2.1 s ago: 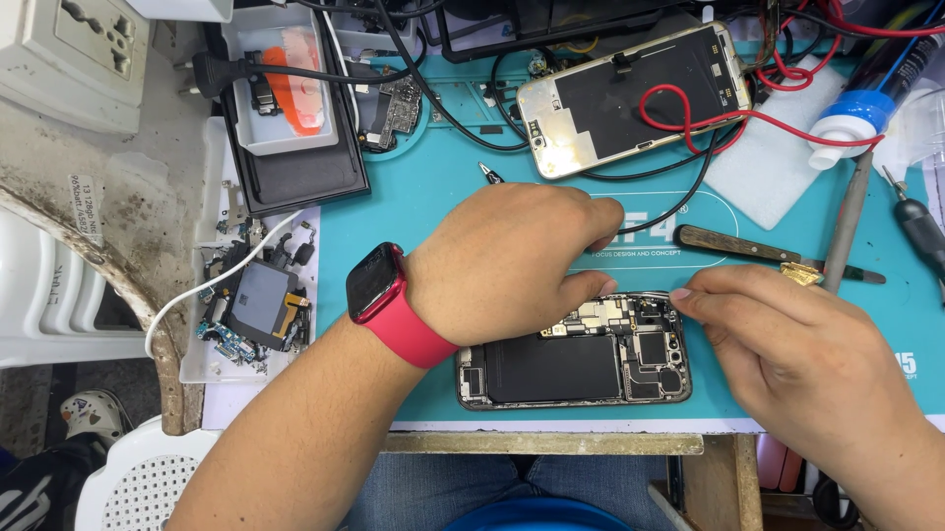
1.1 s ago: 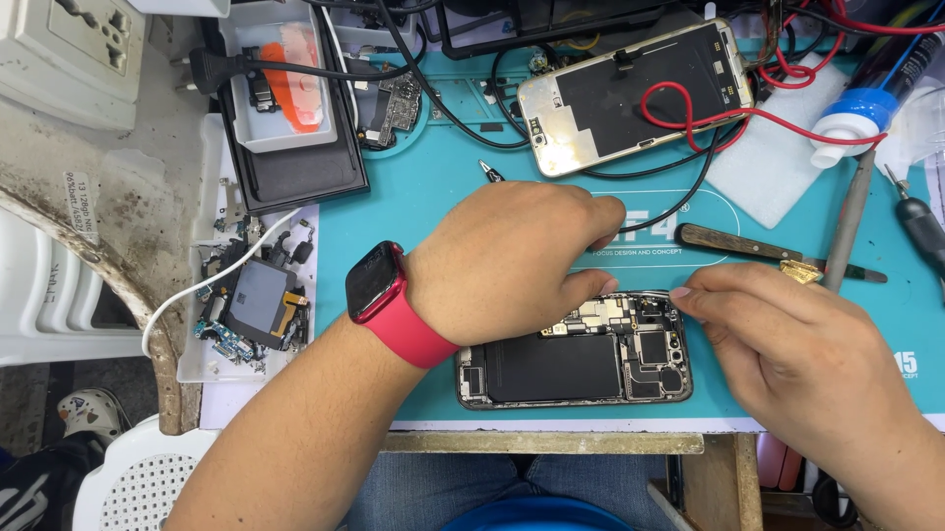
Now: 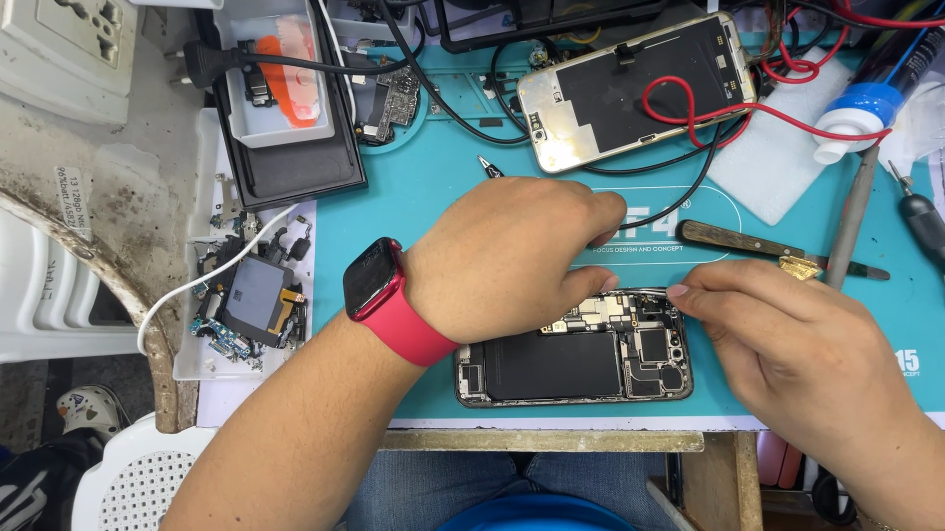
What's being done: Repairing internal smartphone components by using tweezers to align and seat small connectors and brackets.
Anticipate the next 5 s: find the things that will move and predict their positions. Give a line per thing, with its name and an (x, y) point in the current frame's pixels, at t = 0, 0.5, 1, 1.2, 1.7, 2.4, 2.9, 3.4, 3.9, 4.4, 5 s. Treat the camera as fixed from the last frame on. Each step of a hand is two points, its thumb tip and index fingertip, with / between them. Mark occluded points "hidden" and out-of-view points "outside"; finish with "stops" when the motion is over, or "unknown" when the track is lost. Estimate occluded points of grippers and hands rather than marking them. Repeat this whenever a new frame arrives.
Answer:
curved metal tweezers: (659, 291) (658, 291) (660, 290) (662, 291) (667, 290) (677, 290) (687, 290) (703, 302) (714, 289) (701, 293) (700, 291)
left hand: (609, 283)/(579, 253) (610, 283)/(580, 250) (610, 282)/(582, 250) (610, 281)/(582, 251) (608, 281)/(581, 251) (607, 281)/(582, 248) (607, 281)/(582, 251) (676, 278)/(649, 309) (640, 206)/(578, 236) (612, 273)/(599, 277) (605, 277)/(599, 271)
right hand: (708, 305)/(678, 301) (708, 305)/(683, 301) (716, 308)/(682, 303) (720, 309)/(687, 302) (729, 311)/(692, 299) (728, 309)/(699, 299) (737, 309)/(709, 301) (731, 316)/(728, 306) (731, 296)/(725, 283) (730, 299)/(722, 293) (732, 296)/(721, 296)

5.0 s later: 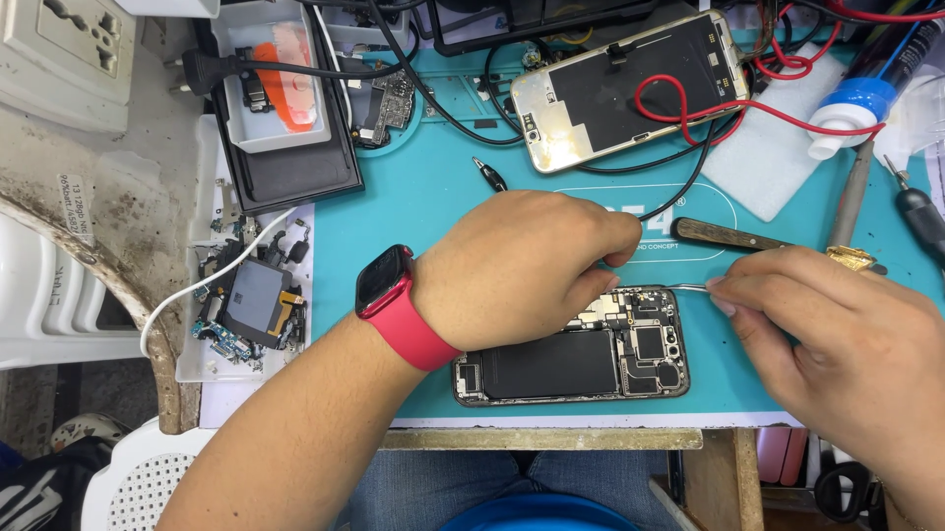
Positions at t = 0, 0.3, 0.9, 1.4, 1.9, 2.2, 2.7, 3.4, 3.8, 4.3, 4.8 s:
curved metal tweezers: (697, 288) (699, 287) (677, 287) stops
right hand: (729, 292)/(717, 293) (724, 291)/(717, 291) (712, 297)/(697, 289) stops

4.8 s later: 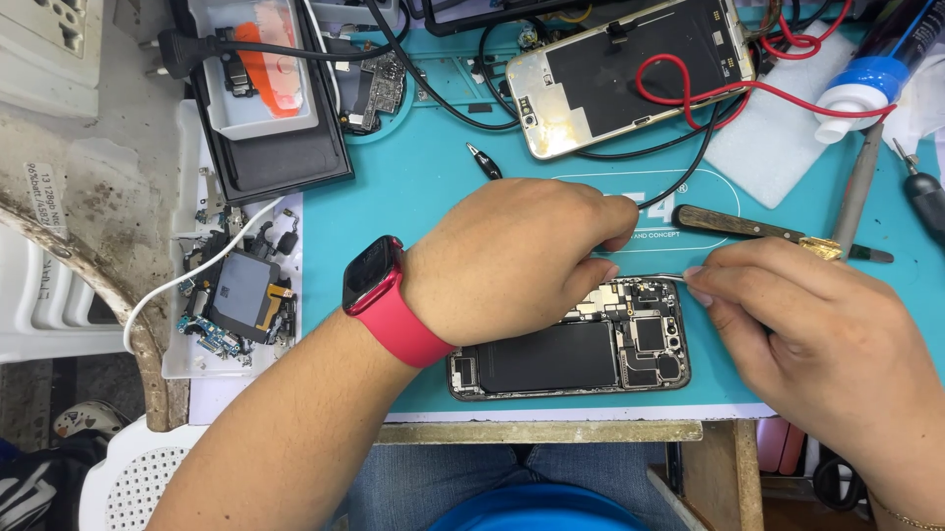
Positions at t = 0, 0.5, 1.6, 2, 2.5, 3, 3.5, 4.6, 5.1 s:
curved metal tweezers: (675, 276) (671, 276) (619, 273) (626, 274) stops
left hand: (609, 269)/(596, 252) (608, 268)/(595, 252) (553, 188)/(550, 184) (572, 208)/(562, 207) (575, 267)/(578, 232) stops
right hand: (711, 289)/(694, 281) (709, 289)/(692, 278) (676, 277)/(643, 270) (683, 289)/(645, 274) (693, 285)/(655, 267) (691, 295)/(658, 277) (685, 292)/(654, 282) (692, 290)/(658, 277) (692, 288)/(655, 279)

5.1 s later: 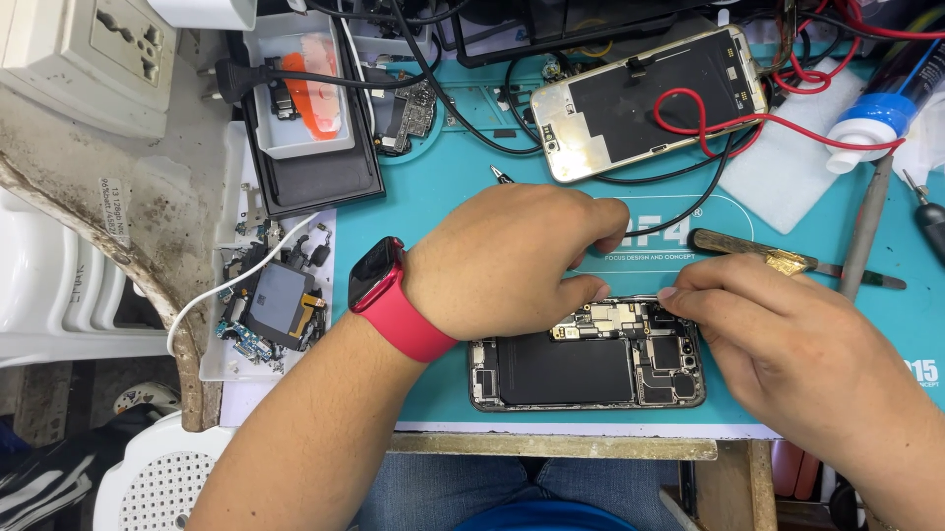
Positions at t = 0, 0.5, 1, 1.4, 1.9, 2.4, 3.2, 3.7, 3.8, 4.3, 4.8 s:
left hand: (596, 286)/(592, 255) (595, 286)/(593, 255) (595, 287)/(591, 256) (597, 286)/(593, 255) (597, 287)/(593, 256) (597, 286)/(593, 255) (598, 287)/(594, 254) (596, 287)/(594, 254) (596, 287)/(591, 257) (593, 286)/(592, 256) (578, 196)/(579, 206)

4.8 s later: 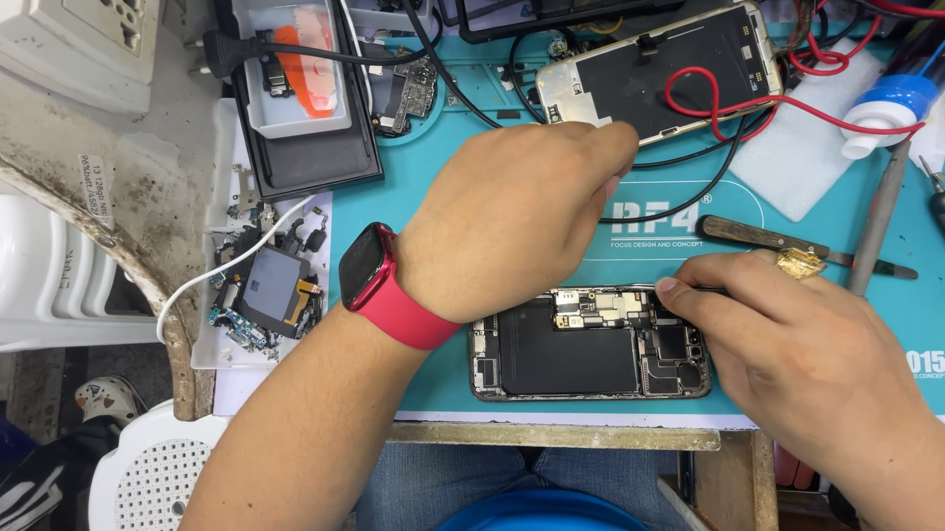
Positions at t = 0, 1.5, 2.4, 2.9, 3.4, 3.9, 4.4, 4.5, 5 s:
opened smartphone chassis: (591, 344) (591, 344) (625, 357) stops
curved metal tweezers: (647, 286) (659, 283) (670, 319) (690, 290) (657, 297) stops
left hand: (584, 180)/(585, 190) (603, 198)/(584, 189) (588, 193)/(566, 197) (595, 288)/(569, 268) (598, 289)/(578, 258) stops
right hand: (716, 305)/(671, 292) (722, 300)/(682, 287) (676, 417)/(685, 300) (732, 301)/(700, 269) (716, 314)/(680, 297) (709, 319)/(672, 295) (724, 313)/(681, 297) (729, 310)/(682, 297) (705, 321)/(677, 299)

